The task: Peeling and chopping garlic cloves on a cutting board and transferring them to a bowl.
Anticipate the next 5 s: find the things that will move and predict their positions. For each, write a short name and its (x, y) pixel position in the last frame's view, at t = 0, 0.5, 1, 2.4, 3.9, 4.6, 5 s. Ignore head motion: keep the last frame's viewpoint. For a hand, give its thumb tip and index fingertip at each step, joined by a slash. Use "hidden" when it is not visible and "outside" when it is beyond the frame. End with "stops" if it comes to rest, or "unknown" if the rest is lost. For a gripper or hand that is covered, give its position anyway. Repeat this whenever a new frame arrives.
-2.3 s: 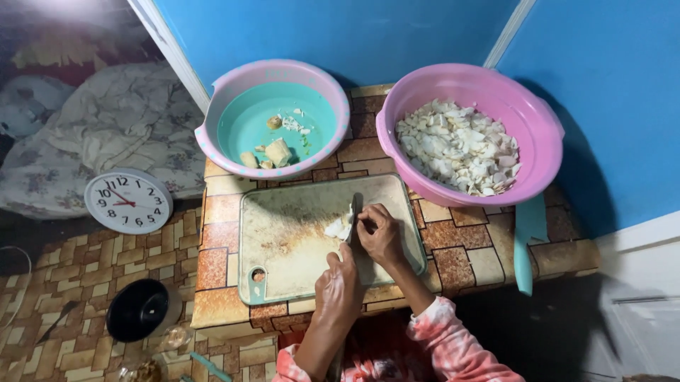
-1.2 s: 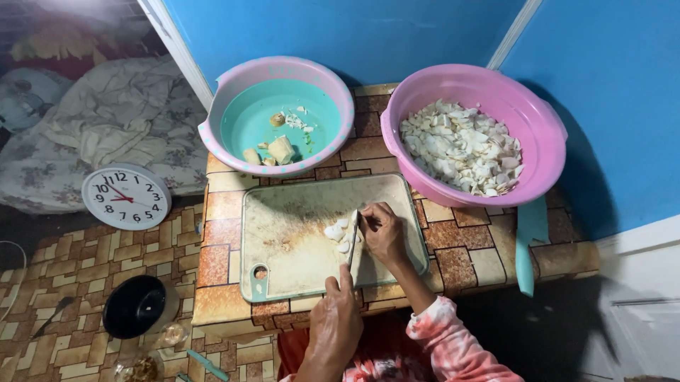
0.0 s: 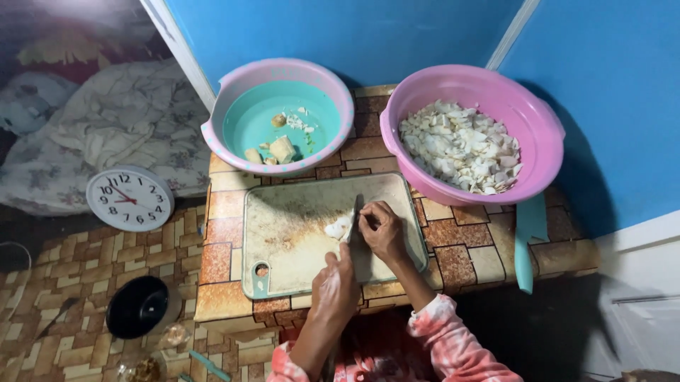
large dark-bladed knife: (352, 229) (350, 243) (350, 228) (349, 234) (354, 231) (351, 248) (353, 238)
left hand: (341, 275)/(344, 246) (337, 300)/(339, 259) (338, 275)/(340, 241) (344, 275)/(340, 251) (345, 281)/(345, 251) (342, 304)/(341, 265) (342, 288)/(343, 253)

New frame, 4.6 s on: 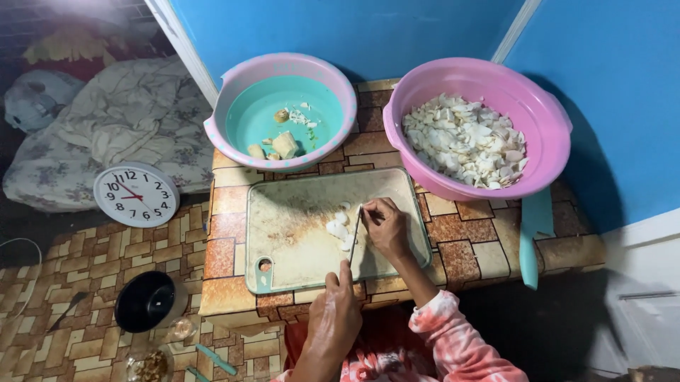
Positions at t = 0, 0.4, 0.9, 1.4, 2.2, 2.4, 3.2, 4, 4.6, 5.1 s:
large dark-bladed knife: (353, 243) (355, 233) (351, 235) (356, 240) (355, 242) (355, 239) (353, 233) (357, 224) (356, 239) (358, 225)
left hand: (344, 299)/(342, 260) (343, 283)/(344, 248) (347, 283)/(343, 254) (340, 290)/(344, 254) (339, 303)/(343, 259) (336, 294)/(342, 256) (345, 279)/(343, 251) (345, 273)/(346, 238) (344, 292)/(344, 253) (347, 281)/(347, 241)

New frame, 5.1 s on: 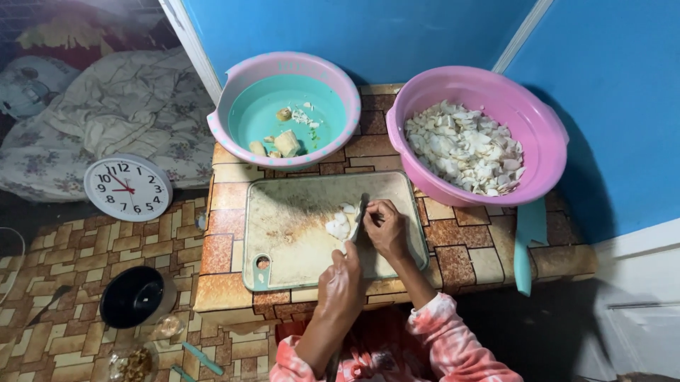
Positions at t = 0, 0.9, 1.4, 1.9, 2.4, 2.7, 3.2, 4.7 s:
large dark-bladed knife: (357, 226) (333, 258) (316, 257) (317, 241) stops
handful of white garlic slices: (339, 225) (339, 225) (340, 225) (342, 227) (340, 234) (336, 234) (347, 244) (361, 244)
left hand: (345, 281)/(346, 241) (314, 301)/(320, 267) (311, 293)/(311, 261) (311, 264)/(313, 243) stops
right hand: (366, 213)/(368, 215) (364, 236)/(341, 227) (356, 223)/(354, 216) (366, 225)/(349, 202) (355, 233)/(343, 213) (330, 250)/(331, 233) (347, 253)/(342, 243) (361, 257)/(364, 227)

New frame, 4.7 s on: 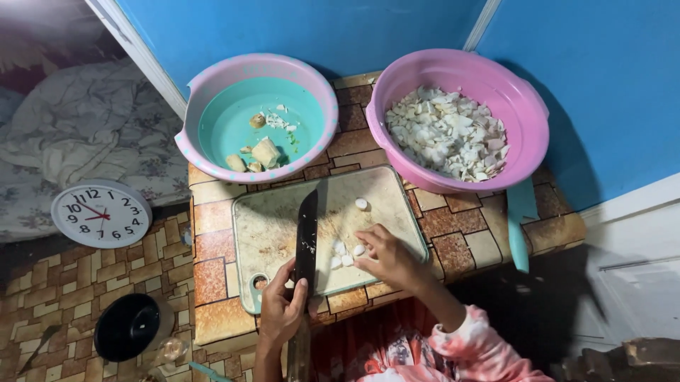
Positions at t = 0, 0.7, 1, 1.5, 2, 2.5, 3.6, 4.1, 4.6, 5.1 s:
handful of white garlic slices: (355, 251) (342, 256) (345, 254) (442, 145) hidden hidden hidden hidden hidden hidden
right hand: (357, 264)/(355, 232) (331, 262)/(331, 255) (336, 262)/(336, 258) (431, 149)/(437, 130) (357, 249)/(355, 233) (327, 270)/(327, 269) (396, 206)/(377, 190) (378, 218)/(374, 197) (383, 223)/(381, 220) (427, 160)/(429, 152)

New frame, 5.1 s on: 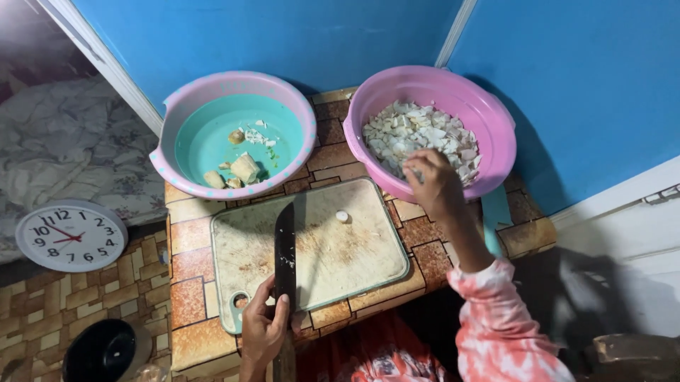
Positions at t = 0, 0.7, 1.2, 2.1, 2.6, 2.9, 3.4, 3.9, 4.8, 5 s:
large dark-bladed knife: (285, 271) (283, 271) (285, 272) (284, 275) (293, 283) (313, 293) (329, 268) (340, 263) stops
peeled white garlic piece: (343, 216) (343, 216) (343, 216) (343, 216) (342, 224) (344, 240) (346, 236) stops
left hand: (284, 295)/(281, 274) (284, 296)/(281, 276) (286, 296)/(285, 275) (288, 298)/(286, 276) (299, 305)/(292, 305) (317, 317)/(316, 315) (329, 309)/(318, 273) (329, 338)/(330, 277) (331, 325)/(332, 274) (331, 332)/(336, 278)
right hand: (407, 170)/(408, 162) (375, 240)/(371, 234) (428, 150)/(430, 134) (358, 231)/(355, 206) (339, 231)/(345, 219) (343, 247)/(341, 238) (349, 237)/(348, 234) stops

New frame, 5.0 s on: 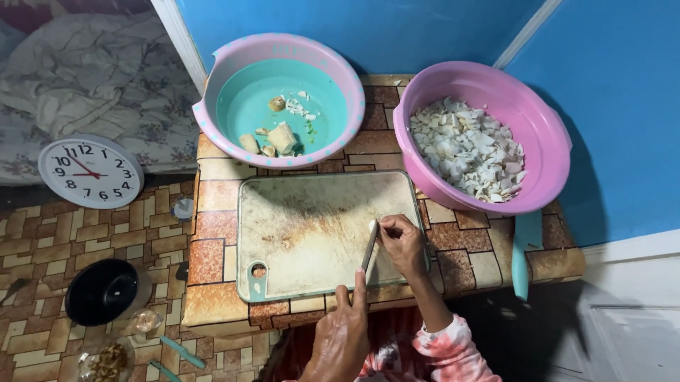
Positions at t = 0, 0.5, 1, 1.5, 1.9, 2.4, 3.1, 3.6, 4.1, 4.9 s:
large dark-bladed knife: (368, 255) (371, 241) (366, 245) (369, 249) (367, 238) (369, 252) (365, 243) (369, 253) (371, 240) (368, 256)
left hand: (344, 324)/(358, 271) (348, 303)/(362, 255) (342, 308)/(355, 260) (343, 316)/(358, 266) (347, 298)/(356, 248) (344, 322)/(358, 267) (342, 303)/(352, 253) (345, 321)/(358, 267) (344, 300)/(361, 253) (342, 326)/(356, 272)

